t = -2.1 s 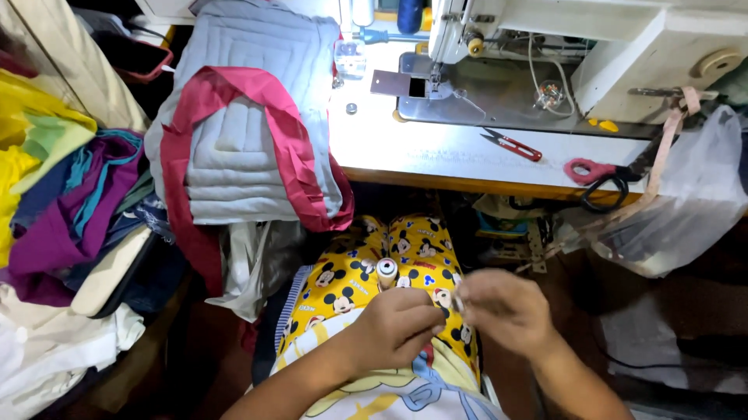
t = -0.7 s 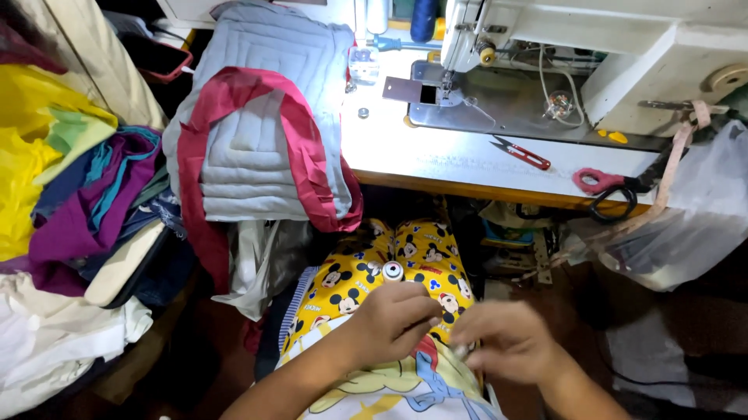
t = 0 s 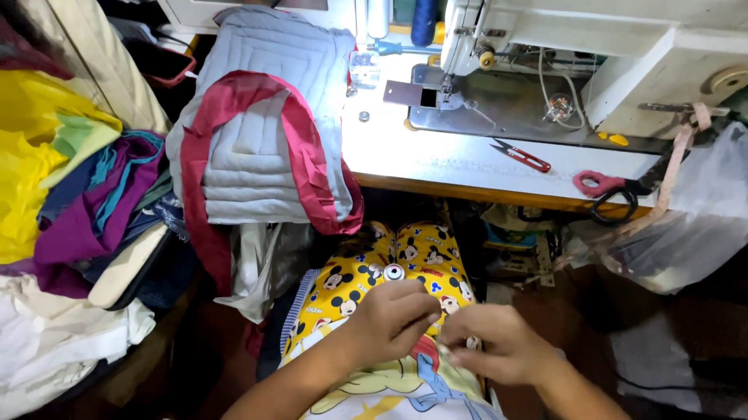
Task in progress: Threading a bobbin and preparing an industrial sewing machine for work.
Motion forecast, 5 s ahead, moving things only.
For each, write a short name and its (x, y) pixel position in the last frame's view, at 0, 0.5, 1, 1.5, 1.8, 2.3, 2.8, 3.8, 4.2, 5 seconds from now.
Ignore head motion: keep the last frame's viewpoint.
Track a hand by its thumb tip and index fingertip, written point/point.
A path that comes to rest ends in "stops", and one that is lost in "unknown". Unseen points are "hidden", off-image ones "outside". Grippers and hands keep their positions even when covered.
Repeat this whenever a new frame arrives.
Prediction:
small metal bobbin: (445, 351) (468, 340) (461, 299) (445, 308) (468, 304) (452, 301) (450, 303) (446, 308) (474, 333) (428, 348)
left hand: (435, 315)/(437, 318) (441, 321)/(443, 325) (447, 328)/(448, 333) (444, 331)/(447, 330) (446, 330)/(446, 335) (447, 332)/(449, 334) (439, 321)/(440, 323) (447, 334)/(444, 337) (445, 328)/(444, 331) (424, 309)/(425, 314)
right hand: (453, 350)/(454, 339) (469, 347)/(464, 329) (464, 314)/(463, 297) (452, 327)/(451, 318) (469, 321)/(469, 305) (457, 316)/(455, 302) (448, 335)/(443, 323) (455, 316)/(451, 305) (474, 342)/(473, 323) (437, 352)/(437, 344)

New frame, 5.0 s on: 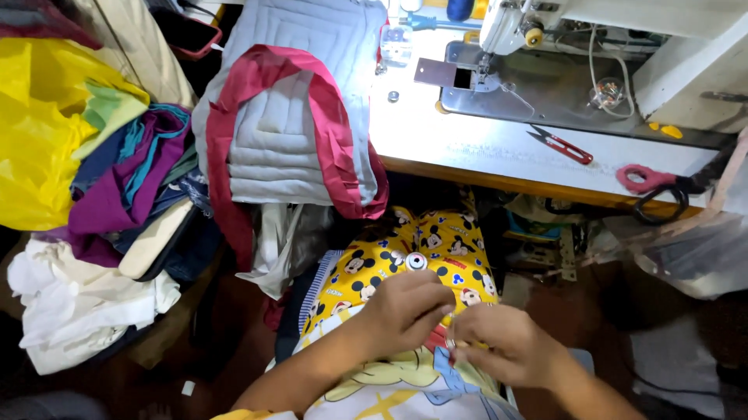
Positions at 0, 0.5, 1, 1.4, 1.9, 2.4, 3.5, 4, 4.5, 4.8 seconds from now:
white thread spool: (416, 262) (416, 262) (416, 262) (416, 262) (416, 262) (416, 262) (412, 263) (418, 247) (411, 97) (421, 100)
small metal bobbin: (451, 344) (464, 359) (478, 357) (470, 347) (462, 337) hidden (497, 372) (562, 411) (554, 384) (550, 368)
left hand: (449, 306)/(450, 310) (443, 297)/(446, 301) (454, 302)/(453, 307) (459, 312)/(461, 315) (460, 318)/(464, 320) (465, 326)/(467, 328) (415, 271)/(431, 251) (414, 249)/(414, 226) (428, 105)/(407, 84) (442, 97)/(415, 79)
right hand: (461, 349)/(459, 341) (470, 362)/(464, 347) (483, 364)/(475, 346) (465, 331)/(461, 316) (477, 346)/(468, 327) (499, 374)/(483, 352) (508, 383)/(495, 364) (598, 363)/(564, 394) (643, 412)/(618, 412) (561, 376)/(548, 357)

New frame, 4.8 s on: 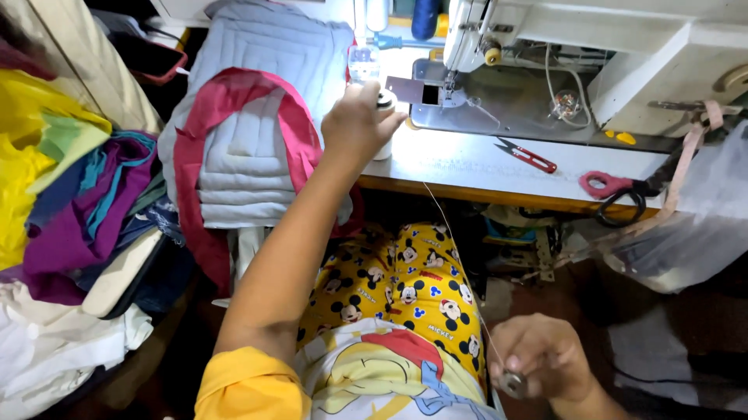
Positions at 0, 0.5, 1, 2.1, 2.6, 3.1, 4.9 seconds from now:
small metal bobbin: (513, 383) (501, 381) (521, 378) (504, 364) (450, 386) (412, 416) (382, 416)
left hand: (405, 114)/(378, 97) (371, 140)/(365, 74) (343, 104)/(358, 81) (205, 40)/(194, 34) unknown
right hand: (524, 391)/(511, 372) (515, 384)/(499, 366) (537, 382)/(519, 364) (524, 370)/(510, 347) (458, 402)/(452, 379) (414, 419)/(410, 407) (385, 419)/(376, 410)

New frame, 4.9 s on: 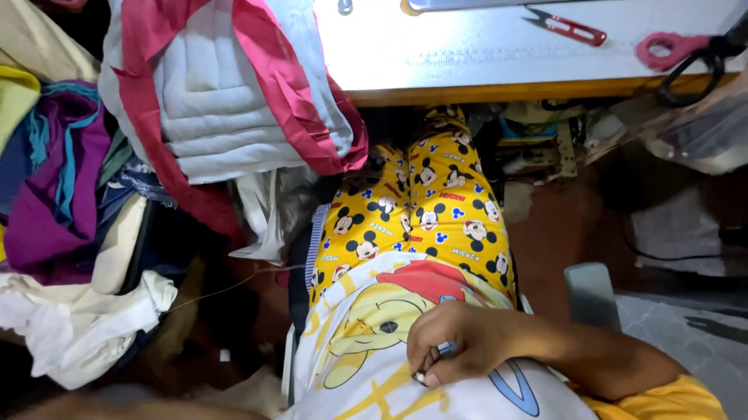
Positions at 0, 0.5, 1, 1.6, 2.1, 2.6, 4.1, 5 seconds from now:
small metal bobbin: (421, 377) (426, 371) (435, 358) (470, 206) (457, 269) (480, 305) (503, 264) (456, 317)
left hand: (53, 311)/outside (406, 211)/(397, 183) (419, 207)/(427, 194) (451, 232)/(455, 221) (437, 215)/(441, 209) (443, 239)/(449, 243) (475, 297)/(478, 292) (443, 269)/(449, 271)
right hand: (424, 382)/(414, 370) (428, 373)/(424, 366) (440, 358)/(431, 349) (480, 208)/(479, 197) (458, 279)/(457, 260) (489, 314)/(479, 294) (507, 275)/(508, 256) (459, 325)/(462, 311)

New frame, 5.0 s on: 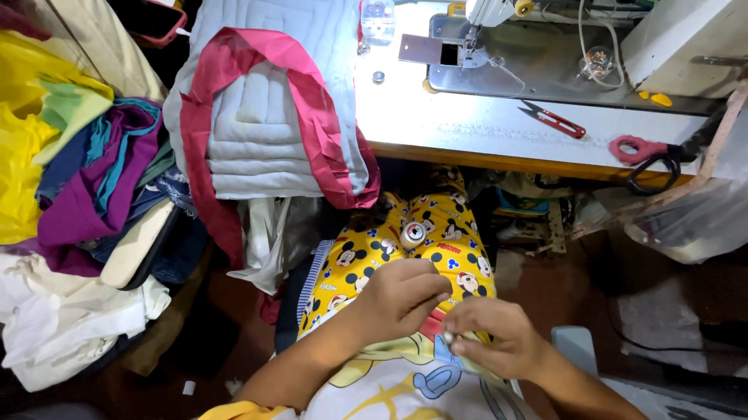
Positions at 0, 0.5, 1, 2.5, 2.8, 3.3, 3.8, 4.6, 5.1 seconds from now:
small metal bobbin: (449, 338) (467, 280) (454, 289) (419, 297) (415, 295) stops
left hand: (443, 289)/(447, 293) (456, 302)/(464, 277) (450, 296)/(456, 283) (412, 299)/(417, 292) stops
right hand: (451, 345)/(454, 335) (473, 290)/(473, 274) (463, 296)/(464, 277) (415, 316)/(406, 278) (420, 315)/(411, 277) (420, 315)/(406, 272) (421, 315)/(409, 273) (425, 311)/(412, 275) (425, 310)/(412, 275)

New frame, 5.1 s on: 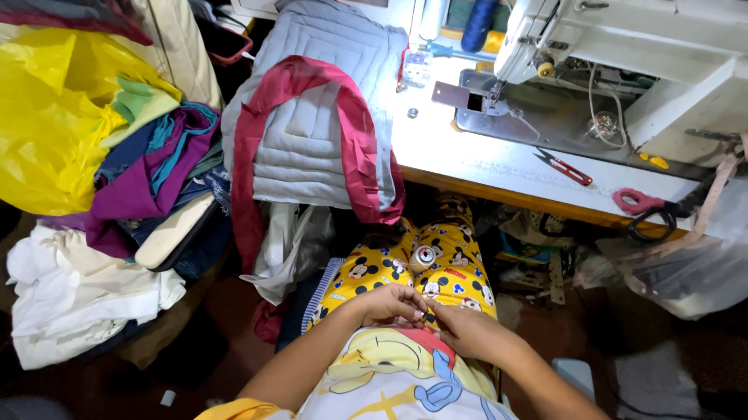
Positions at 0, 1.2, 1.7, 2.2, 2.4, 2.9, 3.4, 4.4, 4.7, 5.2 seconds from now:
right hand: (434, 333)/(424, 299) (436, 336)/(425, 301) (436, 335)/(425, 302) (437, 334)/(421, 296) (435, 335)/(422, 302) (514, 327)/(459, 311) (453, 344)/(442, 284) (446, 336)/(422, 303) stops

